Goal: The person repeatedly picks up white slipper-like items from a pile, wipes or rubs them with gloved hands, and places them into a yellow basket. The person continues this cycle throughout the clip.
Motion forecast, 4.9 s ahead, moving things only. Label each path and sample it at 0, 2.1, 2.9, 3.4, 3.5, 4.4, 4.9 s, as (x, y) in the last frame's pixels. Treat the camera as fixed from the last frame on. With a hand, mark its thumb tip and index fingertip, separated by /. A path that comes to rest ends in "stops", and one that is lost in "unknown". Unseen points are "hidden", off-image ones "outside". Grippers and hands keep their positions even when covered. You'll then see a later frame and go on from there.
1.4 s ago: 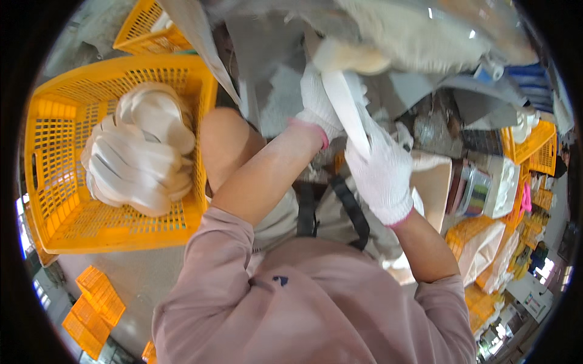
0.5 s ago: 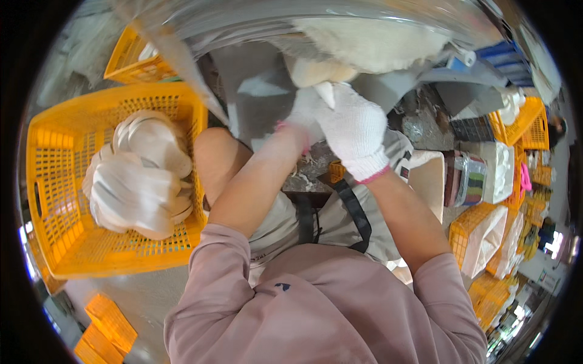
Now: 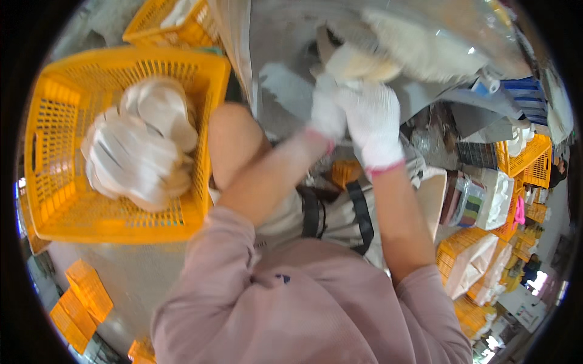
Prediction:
white shoe sole: (351, 86) (353, 114) (357, 154) (360, 143) (355, 146) hidden hidden
stack of white shoe soles: hidden hidden hidden hidden (139, 157) (140, 158) (115, 171)
left hand: (348, 83)/(352, 72) (346, 81)/(348, 83) (321, 62)/(330, 75) (326, 66)/(336, 66) (316, 70)/(332, 71) (129, 138)/(108, 141) (292, 232)/(248, 176)
right hand: (330, 95)/(341, 89) (358, 158)/(360, 145) (362, 215)/(376, 183) (362, 199)/(375, 164) (356, 217)/(371, 178) (417, 205)/(424, 193) (291, 214)/(287, 139)

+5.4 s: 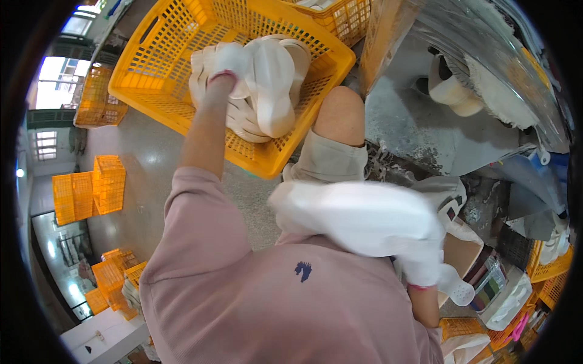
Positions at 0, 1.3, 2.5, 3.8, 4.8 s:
white shoe sole: (355, 214) (462, 130) (482, 138) (436, 122) (439, 144)
left hand: (269, 48)/(253, 44) (435, 112)/(428, 106) (469, 139)/(468, 125) (445, 110)/(445, 106) (440, 111)/(451, 122)
right hand: (400, 245)/(412, 212) (483, 150)/(484, 152) (481, 158)/(502, 158) (434, 140)/(439, 124) (430, 130)/(437, 131)

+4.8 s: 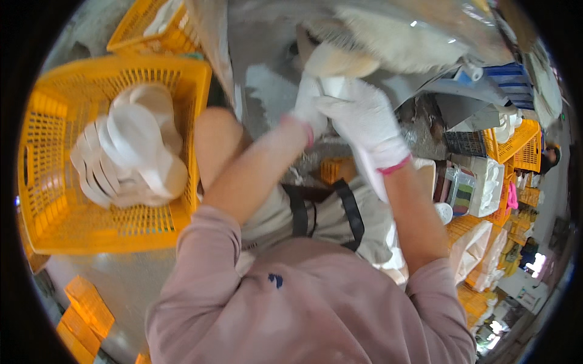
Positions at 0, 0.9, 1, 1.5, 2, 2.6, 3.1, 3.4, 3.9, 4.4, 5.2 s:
white shoe sole: (344, 114) (336, 100) (334, 101) (333, 96) (344, 137) (372, 166) (430, 183) hidden hidden hidden hidden
white shoe sole: hidden hidden hidden hidden hidden hidden hidden (192, 136) (198, 206) (229, 181) (406, 151)
stack of white shoe soles: (146, 150) (146, 150) (146, 150) (146, 150) (146, 150) (146, 150) (146, 150) (174, 135) (173, 190) (179, 186) hidden
left hand: (330, 74)/(347, 79) (306, 62)/(323, 62) (316, 62)/(326, 63) (307, 66)/(334, 62) (319, 78)/(332, 80) (323, 85)/(348, 85) (172, 128)/(151, 131) (203, 155)/(178, 152) (152, 173)/(171, 174) (214, 186)/(192, 167) (328, 136)/(331, 128)
right hand: (326, 111)/(336, 105) (324, 127)/(342, 101) (325, 122)/(345, 97) (315, 108)/(333, 85) (337, 168)/(340, 156) (392, 226)/(387, 207) (417, 225)/(423, 217) (362, 191)/(369, 158) (211, 186)/(186, 142) (219, 148)/(217, 128) (432, 208)/(436, 187)

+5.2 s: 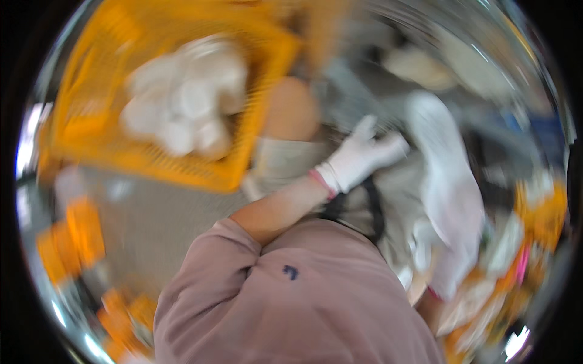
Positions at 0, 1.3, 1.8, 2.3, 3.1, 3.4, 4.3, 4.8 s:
white shoe sole: (446, 168) (401, 120) (461, 129) (423, 89) (403, 130) (397, 94) (396, 137) (399, 117)
left hand: (387, 130)/(388, 126) (399, 124)/(395, 112) (445, 100)/(445, 104) (386, 95)/(376, 87) (403, 81)/(420, 99) (394, 70)/(400, 72) (392, 71)/(406, 89) (382, 66)/(396, 72)
right hand: (456, 226)/(464, 211) (444, 95)/(443, 92) (459, 152)/(488, 138) (453, 97)/(462, 95) (414, 168)/(417, 140) (399, 119)/(401, 98) (381, 142)/(395, 112) (390, 142)/(408, 126)

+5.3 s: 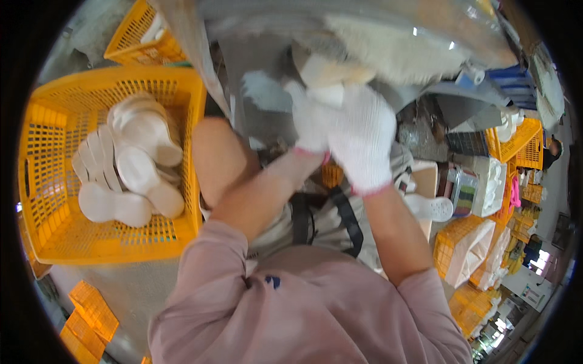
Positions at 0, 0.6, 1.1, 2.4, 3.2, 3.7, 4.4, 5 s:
white shoe sole: (326, 96) (350, 147) (421, 176) hidden hidden hidden hidden hidden
white shoe sole: hidden hidden hidden (364, 199) (373, 93) (339, 129) (390, 88) (334, 136)
left hand: (304, 77)/(313, 63) (316, 91)/(342, 88) (265, 140)/(275, 129) (182, 141)/(167, 128) (344, 89)/(337, 66) (340, 130)/(331, 117) (363, 87)/(360, 78) (354, 114)/(344, 111)
right hand: (309, 111)/(320, 91) (356, 202)/(363, 181) (413, 219)/(420, 202) (412, 215)/(410, 196) (393, 118)/(397, 105) (374, 71)/(375, 77) (403, 117)/(432, 97) (372, 76)/(381, 72)

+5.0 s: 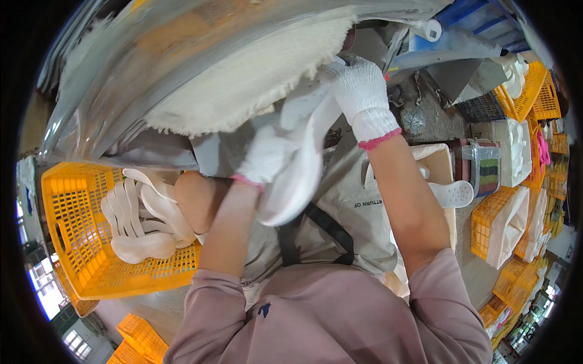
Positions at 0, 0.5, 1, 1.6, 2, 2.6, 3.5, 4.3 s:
white shoe sole: (302, 150) (303, 155) (278, 123) (307, 174) (297, 168) (284, 122) (331, 161) hidden
left hand: (314, 123)/(311, 120) (273, 108)/(313, 105) (278, 100)/(280, 91) (285, 109)/(304, 104) (277, 114)/(296, 102) (251, 108)/(270, 91) (285, 107)/(297, 94) (160, 219)/(155, 210)
right hand: (320, 78)/(334, 68) (337, 198)/(323, 173) (282, 144)/(283, 135) (283, 204)/(290, 182) (298, 232)/(307, 197) (271, 144)/(290, 114) (376, 210)/(371, 200) (370, 201)/(375, 184)

